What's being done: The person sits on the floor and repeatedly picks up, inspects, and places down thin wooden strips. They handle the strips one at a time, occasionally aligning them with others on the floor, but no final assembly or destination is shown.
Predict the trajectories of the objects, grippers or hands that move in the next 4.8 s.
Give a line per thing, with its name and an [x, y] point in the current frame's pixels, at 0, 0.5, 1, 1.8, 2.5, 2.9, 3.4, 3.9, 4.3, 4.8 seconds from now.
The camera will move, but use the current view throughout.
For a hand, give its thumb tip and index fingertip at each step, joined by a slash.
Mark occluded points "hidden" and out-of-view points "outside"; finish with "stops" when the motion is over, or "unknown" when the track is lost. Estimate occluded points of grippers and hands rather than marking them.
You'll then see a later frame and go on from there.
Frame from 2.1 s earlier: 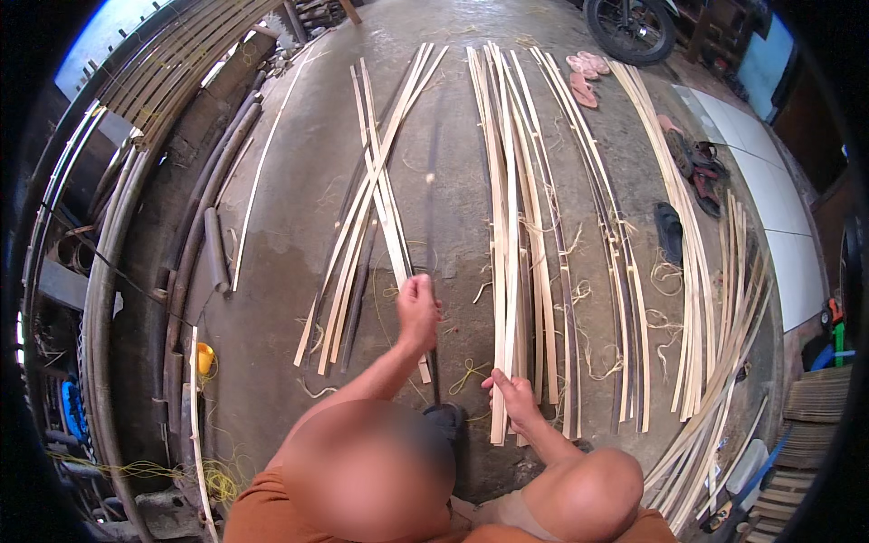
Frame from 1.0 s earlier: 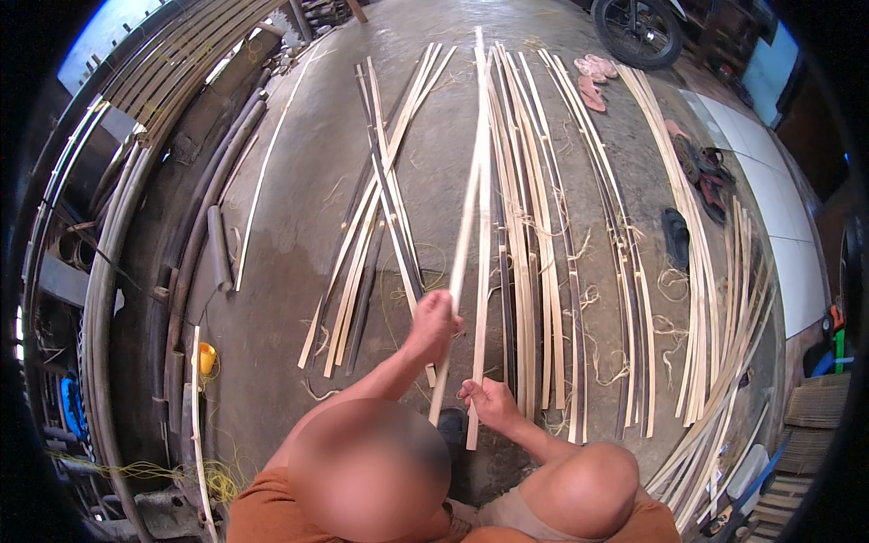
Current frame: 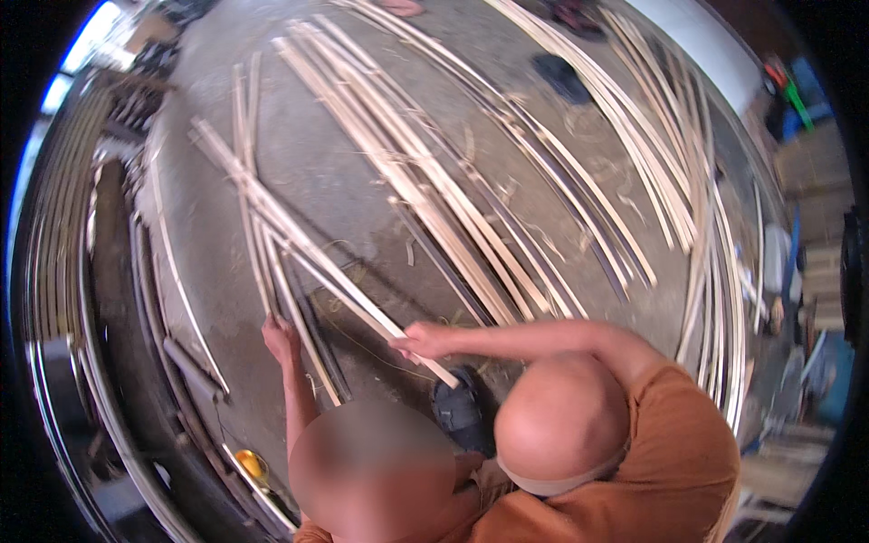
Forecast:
pale bamboo strip: [250, 231] [259, 292] stops
pale bamboo strip: [315, 258] [288, 268] [302, 251] stops
long dark bamboo strip: [434, 254] [434, 254] [434, 254] [434, 254] [434, 254] [423, 254] [425, 256] [418, 257] [409, 259] [418, 259]
wide dark-backed bamboo strip: hidden hidden hidden hidden hidden hidden hidden [450, 251] [473, 246] [448, 237]
left hand: [281, 315]/[276, 313] [299, 280]/[307, 276] [331, 257]/[312, 250] [354, 263]/[339, 256] [401, 279]/[389, 275] [450, 289]/[429, 284] [451, 290]/[429, 283] [448, 294]/[425, 285] [440, 298]/[420, 290] [468, 268]/[460, 269]
right hand: [388, 343]/[410, 358] [445, 350]/[462, 363] [637, 279]/[638, 279] [571, 316]/[573, 291] [528, 287]/[529, 259] [527, 285]/[530, 271] [531, 283]/[521, 287] [515, 298]/[522, 275] [523, 315]/[530, 298] [527, 309]/[526, 297]

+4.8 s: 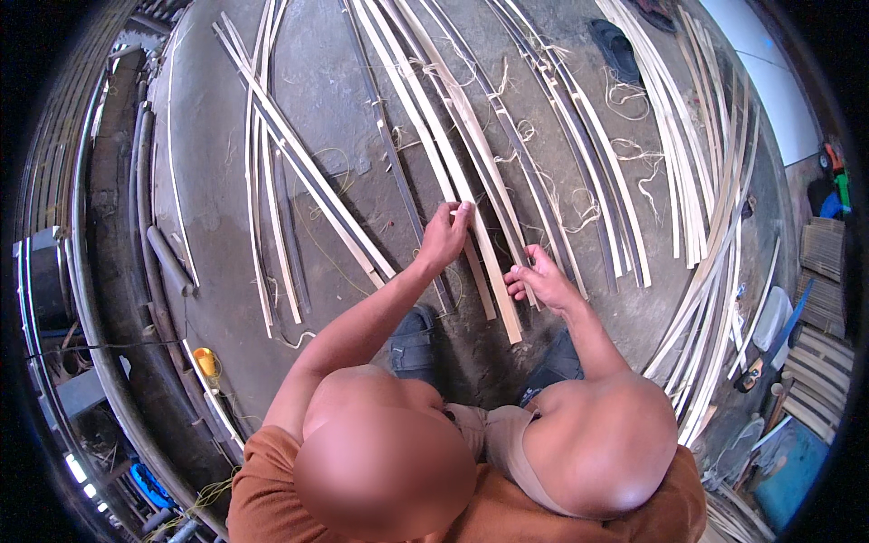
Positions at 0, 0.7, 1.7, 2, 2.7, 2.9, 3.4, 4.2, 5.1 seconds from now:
long dark bamboo strip: [398, 170] [398, 170] [402, 175] [391, 181] [366, 167] [355, 173] [344, 128] [330, 96] [284, 107]
pale bamboo strip: hidden hidden hidden hidden hidden hidden hidden [372, 72] [339, 73]
wide dark-backed bamboo strip: [455, 170] [440, 219] [474, 177] [458, 183] [322, 108] stops
left hand: [465, 206]/[457, 205] [424, 188]/[446, 195] [452, 207]/[436, 202] [434, 206]/[432, 207] [416, 239]/[404, 229] [437, 265]/[417, 255] [356, 150]/[344, 151] [373, 108]/[362, 114] [345, 111]/[351, 110]
right hand: [515, 267]/[518, 254] [507, 275]/[508, 264] [507, 272]/[515, 262] [495, 273]/[499, 261] [453, 216]/[455, 203] [419, 153]/[427, 140] [387, 164]/[396, 164] [413, 172]/[410, 171] [390, 238]/[413, 237]

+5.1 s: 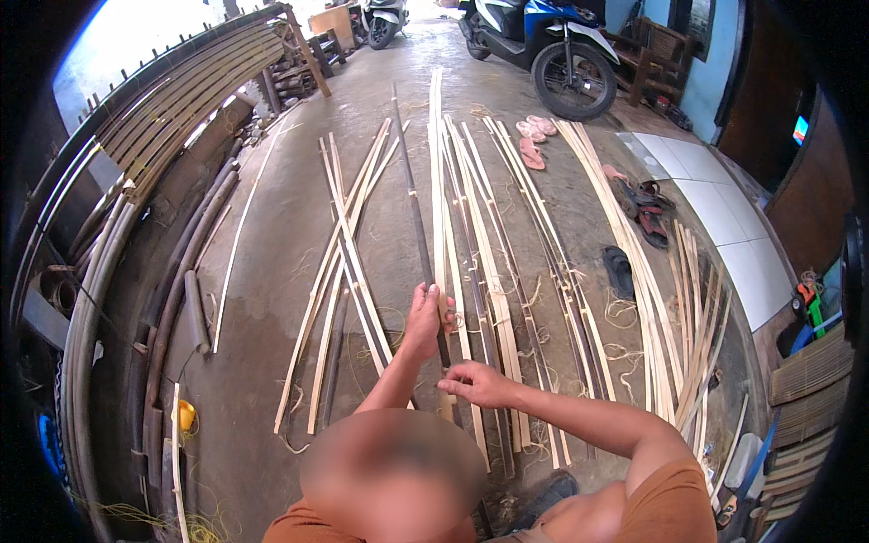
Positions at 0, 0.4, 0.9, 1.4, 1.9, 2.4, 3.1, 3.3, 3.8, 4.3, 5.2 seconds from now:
long dark bamboo strip: [426, 271] [430, 269] [442, 264] [423, 272] [430, 266] [443, 273] [416, 278] [410, 264] [440, 309] [423, 305] [315, 294]
pale bamboo strip: [440, 258] [440, 261] [451, 248] [430, 254] [438, 244] [450, 254] [419, 259] [413, 248] [444, 301] [433, 302] [445, 303]
pale bamboo strip: hidden hidden hidden hidden hidden hidden hidden hidden hidden [436, 307] [455, 302]
left hand: [436, 287]/[438, 288] [444, 286]/[446, 290] [455, 290]/[465, 294] [438, 293]/[446, 291] [444, 285]/[452, 286] [449, 276]/[458, 272] [423, 284]/[428, 291] [411, 253]/[416, 260] [434, 346]/[444, 362] [446, 383]/[438, 362] [306, 349]/[303, 343]
right hand: [442, 387]/[454, 392] [458, 380]/[457, 385] [475, 374]/[484, 380] [466, 350]/[480, 366] [468, 367]/[472, 362] [491, 342]/[487, 337] [472, 468]/[475, 459] [474, 468]/[477, 461] [440, 331]/[437, 366] [436, 352]/[433, 375] [458, 359]/[451, 385]

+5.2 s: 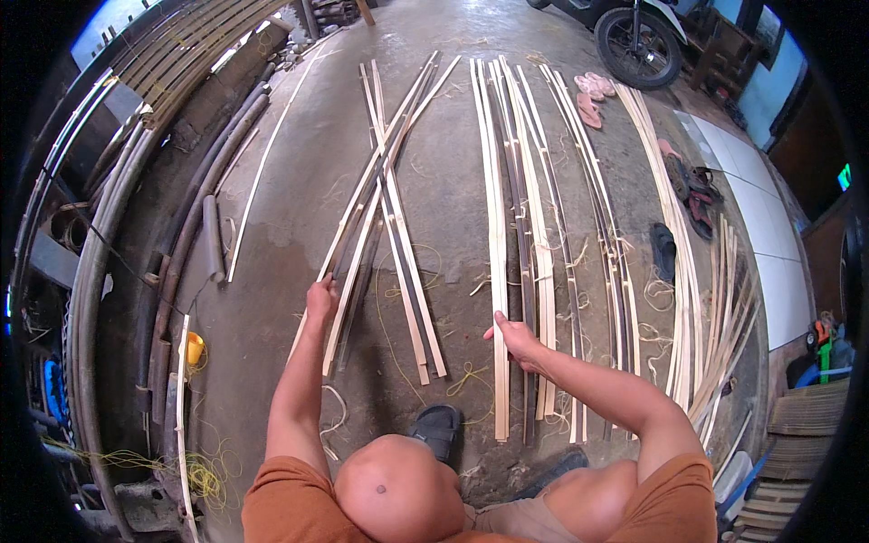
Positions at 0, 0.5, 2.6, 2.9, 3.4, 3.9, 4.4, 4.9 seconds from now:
pale bamboo strip: [496, 251] [463, 249] [453, 245] [453, 245] hidden hidden hidden hidden
pale bamboo strip: [502, 251] [477, 249] hidden hidden hidden hidden hidden hidden
pale tan bamboo strip: [506, 250] [506, 250] [506, 250] [492, 283] [490, 276] [493, 278] [500, 280] [500, 284]
pale bamboo strip: hidden hidden [555, 324] [555, 324] [557, 316] [563, 314] [553, 306] [549, 304]
left hand: [333, 282]/[330, 275] [467, 302]/[470, 311] [524, 313]/[522, 291] [517, 340]/[501, 317] [512, 337]/[497, 328] [516, 338]/[502, 330] [521, 340]/[508, 331] [522, 339]/[509, 331]
right hand: [497, 313]/[485, 340] [465, 324]/[461, 341] [545, 429]/[547, 433] [513, 437]/[515, 439] [540, 398]/[556, 389] [551, 407]/[560, 399] [554, 407]/[556, 404] [554, 392]/[550, 394]

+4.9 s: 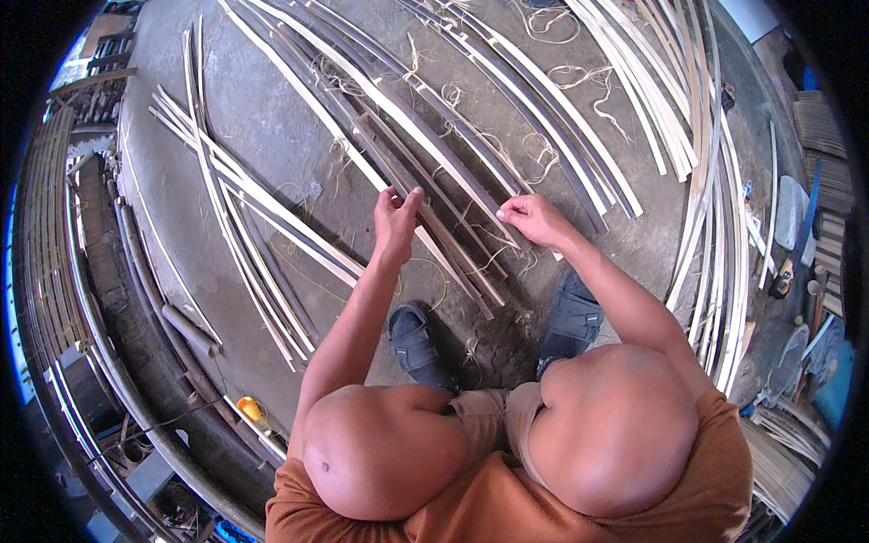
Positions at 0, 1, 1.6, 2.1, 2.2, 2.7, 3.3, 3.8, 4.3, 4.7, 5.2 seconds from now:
pale tan bamboo strip: [356, 156] [352, 152] [358, 165] [353, 170] [356, 174] [347, 158] stops
pale bamboo strip: [414, 133] [431, 146] [431, 146] [431, 146] [431, 146] [435, 141] [421, 126] [419, 137] [419, 146] stops
tan bamboo strip: hidden hidden hidden hidden hidden [446, 142] [431, 131] [454, 152] [449, 142] stops
tangle of bamboo fibres: hidden hidden [510, 254] [510, 254] [510, 254] [510, 254] [516, 240] [493, 233] [490, 238] [493, 225] [615, 331]
left hand: [418, 189]/[407, 186] [416, 190]/[409, 190] [398, 192]/[386, 192] [391, 206]/[385, 201] [390, 207]/[390, 202] [416, 205]/[397, 179] [447, 212]/[440, 190] [458, 180]/[453, 176] [457, 194]/[455, 195] [452, 187]/[452, 190] [445, 185]/[447, 188]
right hand: [501, 214]/[501, 216] [624, 186]/[628, 177] [565, 197]/[569, 189] [476, 277]/[480, 252] [477, 278]/[482, 255] [508, 232]/[513, 221] [513, 226]/[512, 229] [517, 221]/[504, 221] [505, 282]/[511, 279] [518, 273]/[522, 225] [607, 341]/[608, 345]

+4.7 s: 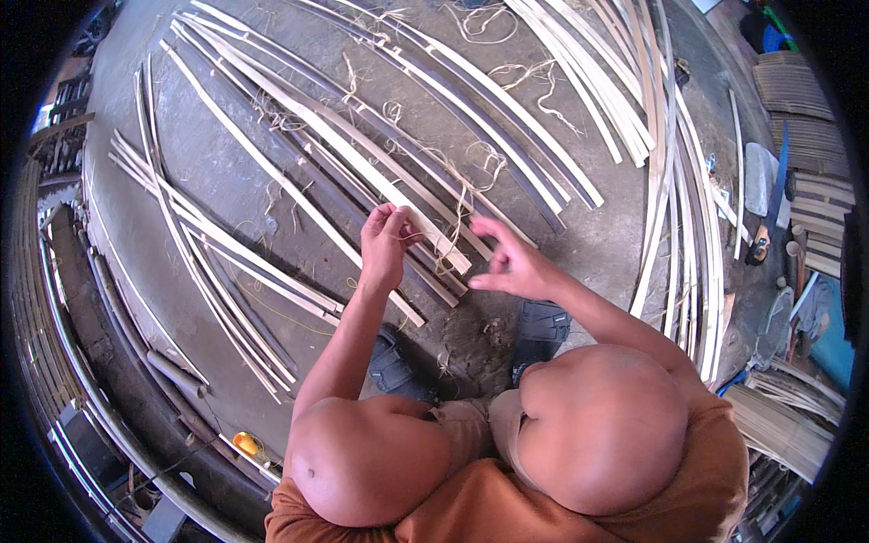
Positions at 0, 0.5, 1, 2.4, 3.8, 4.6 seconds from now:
dark and pale split bamboo strip: hidden [478, 99] [478, 99] [342, 163] [200, 144] [196, 166]
tangle of bamboo fibres: [448, 240] [587, 328] [548, 275] hidden hidden hidden
left hand: [403, 208]/[404, 210] [397, 205]/[400, 208] [398, 215]/[380, 198] [370, 210]/[389, 213] [146, 156]/[143, 158] [147, 193]/[155, 175]
right hand: [477, 287]/[476, 237] [577, 341]/[582, 343] [586, 226]/[606, 220] [435, 293]/[437, 284] [224, 250]/[242, 238] [233, 229]/[230, 210]

